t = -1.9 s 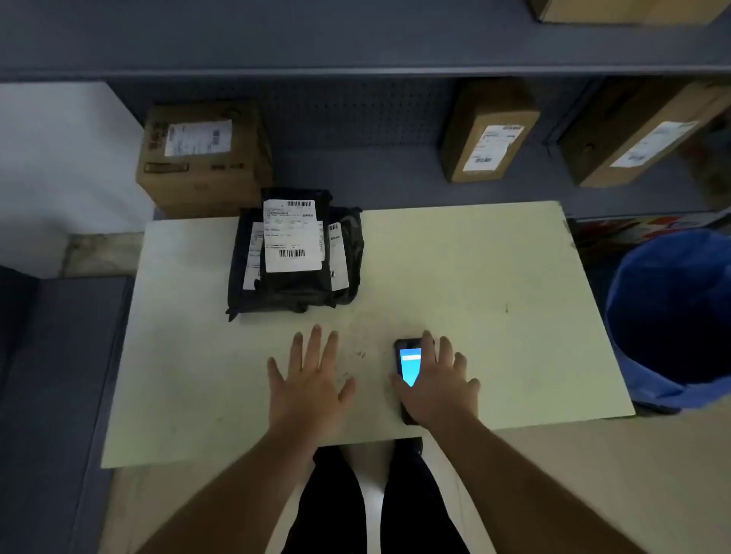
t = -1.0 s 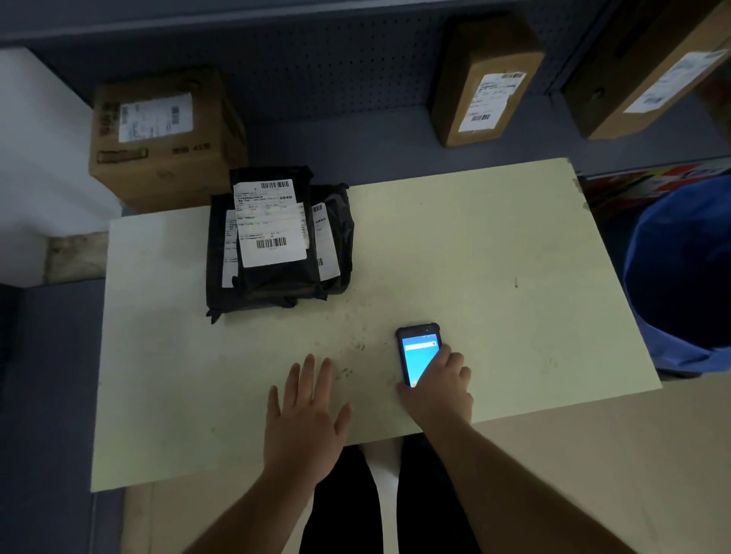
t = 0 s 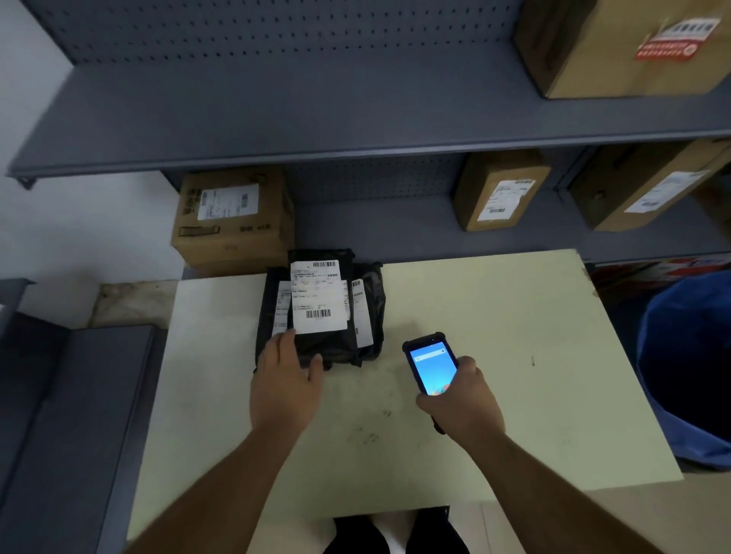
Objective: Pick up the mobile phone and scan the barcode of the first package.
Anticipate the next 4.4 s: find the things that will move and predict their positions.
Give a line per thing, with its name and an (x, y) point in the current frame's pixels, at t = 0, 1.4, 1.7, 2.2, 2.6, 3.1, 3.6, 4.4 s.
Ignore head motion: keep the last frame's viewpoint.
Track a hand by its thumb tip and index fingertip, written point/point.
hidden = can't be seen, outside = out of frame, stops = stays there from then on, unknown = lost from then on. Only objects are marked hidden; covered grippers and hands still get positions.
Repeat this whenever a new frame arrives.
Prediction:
black mobile phone: (439, 378) (428, 356) (434, 358) (441, 358) (431, 360) (423, 370) (420, 378) (454, 366)
black package with white label: (321, 305) (323, 297) (332, 299) (339, 305) (340, 279) (335, 284) (333, 287) (358, 291)
left hand: (317, 357)/(291, 333) (348, 323)/(295, 316) (346, 328)/(319, 327) (346, 344)/(323, 328) (348, 329)/(319, 302) (344, 334)/(315, 303) (343, 337)/(309, 305) (371, 336)/(343, 316)
right hand: (422, 403)/(449, 372) (415, 380)/(439, 345) (422, 383)/(446, 347) (432, 384)/(450, 355) (419, 385)/(435, 359) (411, 395)/(430, 368) (407, 405)/(425, 375) (441, 392)/(460, 362)

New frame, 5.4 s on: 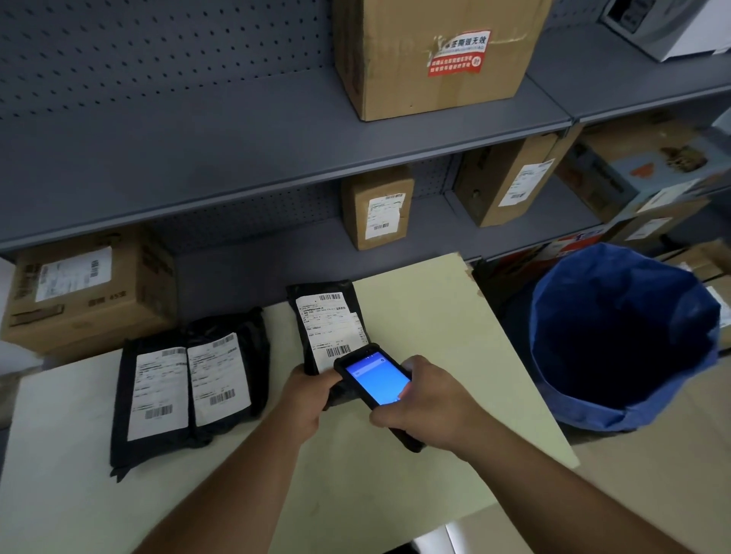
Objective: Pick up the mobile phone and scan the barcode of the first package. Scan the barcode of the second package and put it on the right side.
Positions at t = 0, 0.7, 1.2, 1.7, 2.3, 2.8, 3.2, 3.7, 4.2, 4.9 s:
black mobile phone: (385, 392) (420, 371) (426, 363) (393, 370) (311, 394) (244, 421) (216, 433) (217, 433) (227, 429) (201, 444)
black package with white label: (331, 337) (382, 319) (395, 313) (400, 318) stops
black package with white label: (155, 400) (155, 400) (155, 400) (155, 400) (155, 400) (166, 394) (170, 394) (176, 391) (173, 395) (139, 388)
left hand: (347, 370)/(344, 360) (385, 347)/(385, 356) (397, 341)/(395, 349) (352, 331)/(347, 339) (271, 361)/(256, 359) (158, 407)/(136, 409) (170, 422)/(131, 430) (188, 419)/(141, 435) (171, 430)/(133, 434) (130, 446)/(109, 440)
right hand: (378, 415)/(397, 386) (415, 389)/(429, 363) (420, 381)/(432, 354) (387, 389)/(403, 367) (299, 421)/(323, 382) (232, 450)/(257, 412) (199, 463)/(230, 421) (202, 462)/(230, 425) (213, 461)/(240, 419) (184, 477)/(218, 430)

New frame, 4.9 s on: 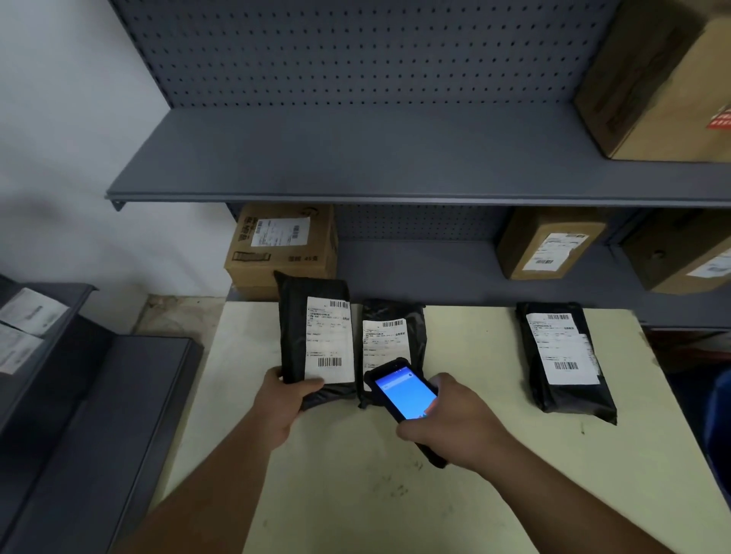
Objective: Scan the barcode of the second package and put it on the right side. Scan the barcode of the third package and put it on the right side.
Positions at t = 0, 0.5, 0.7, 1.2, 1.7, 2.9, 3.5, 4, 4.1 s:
black mobile phone: (413, 406) (416, 409) (418, 411) (418, 417) (450, 415) (573, 411) (604, 418) (582, 415) (565, 411)
black package with white label: (319, 339) (325, 312) (330, 310) (329, 313) (363, 322) (488, 343) (502, 349) stops
left hand: (322, 385)/(299, 374) (340, 367)/(308, 345) (343, 366)/(310, 341) (340, 371)/(309, 346) (374, 370)/(346, 352) (495, 377)/(495, 381) (506, 379)/(497, 365) (498, 370)/(464, 345) (488, 369)/(456, 339)
right hand: (401, 428)/(424, 399) (401, 430)/(428, 408) (401, 431)/(431, 410) (402, 441)/(429, 416) (435, 438)/(461, 414) (565, 428)/(583, 414) (600, 432)/(612, 421) (576, 433)/(589, 418) (559, 429)/(570, 412)

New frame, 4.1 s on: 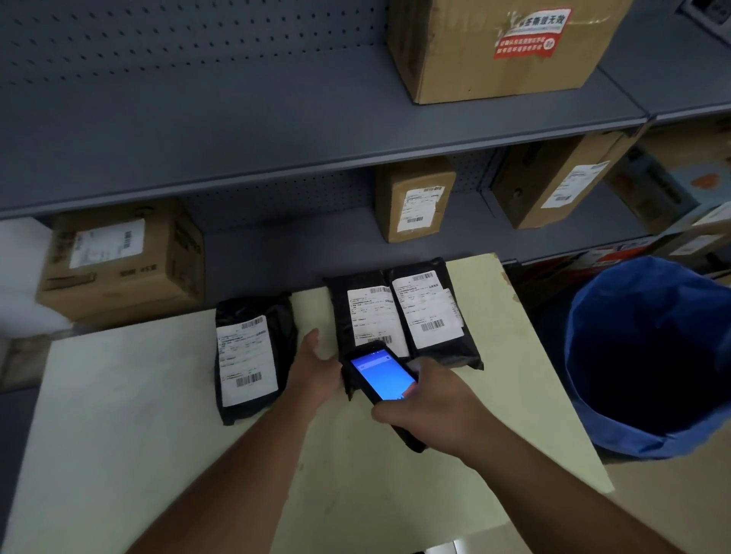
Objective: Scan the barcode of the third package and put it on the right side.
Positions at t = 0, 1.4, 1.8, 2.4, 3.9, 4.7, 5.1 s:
black mobile phone: (389, 390) (300, 408) (306, 412) (304, 412) (253, 450) (270, 447) (314, 427)
black package with white label: (254, 358) (257, 348) (258, 349) (261, 361) (212, 334) (225, 335) (279, 319)
left hand: (345, 352)/(315, 326) (277, 386)/(225, 393) (265, 394)/(221, 388) (257, 416)/(252, 406) (205, 404)/(187, 382) (221, 403)/(205, 381) (283, 379)/(272, 364)
right hand: (381, 413)/(398, 387) (288, 430)/(312, 403) (294, 435)/(319, 406) (288, 438)/(316, 408) (228, 481)/(272, 445) (249, 479)/(287, 443) (299, 454)/(332, 423)

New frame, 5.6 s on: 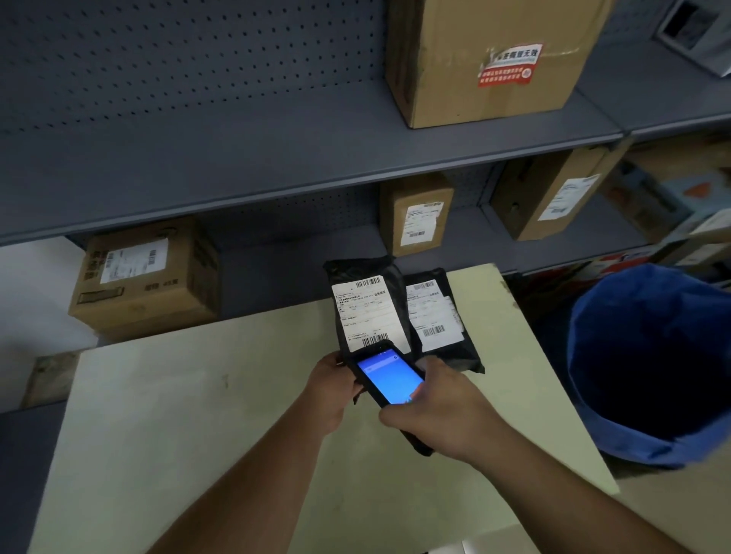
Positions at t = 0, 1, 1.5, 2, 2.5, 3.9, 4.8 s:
black mobile phone: (396, 391) (438, 374) (415, 393) (356, 415) (327, 426) (350, 494) (348, 493)
black package with white label: (370, 316) (411, 317) stops
left hand: (368, 368)/(369, 356) (400, 357)/(405, 357) (376, 364)/(378, 356) (297, 380)/(284, 369) (261, 415)/(249, 386) (270, 502)/(265, 461) (266, 507)/(262, 466)
right hand: (387, 412)/(411, 389) (431, 389)/(450, 370) (404, 412)/(429, 393) (342, 440)/(371, 412) (311, 448)/(342, 420) (330, 512)/(370, 481) (326, 509)/(370, 472)

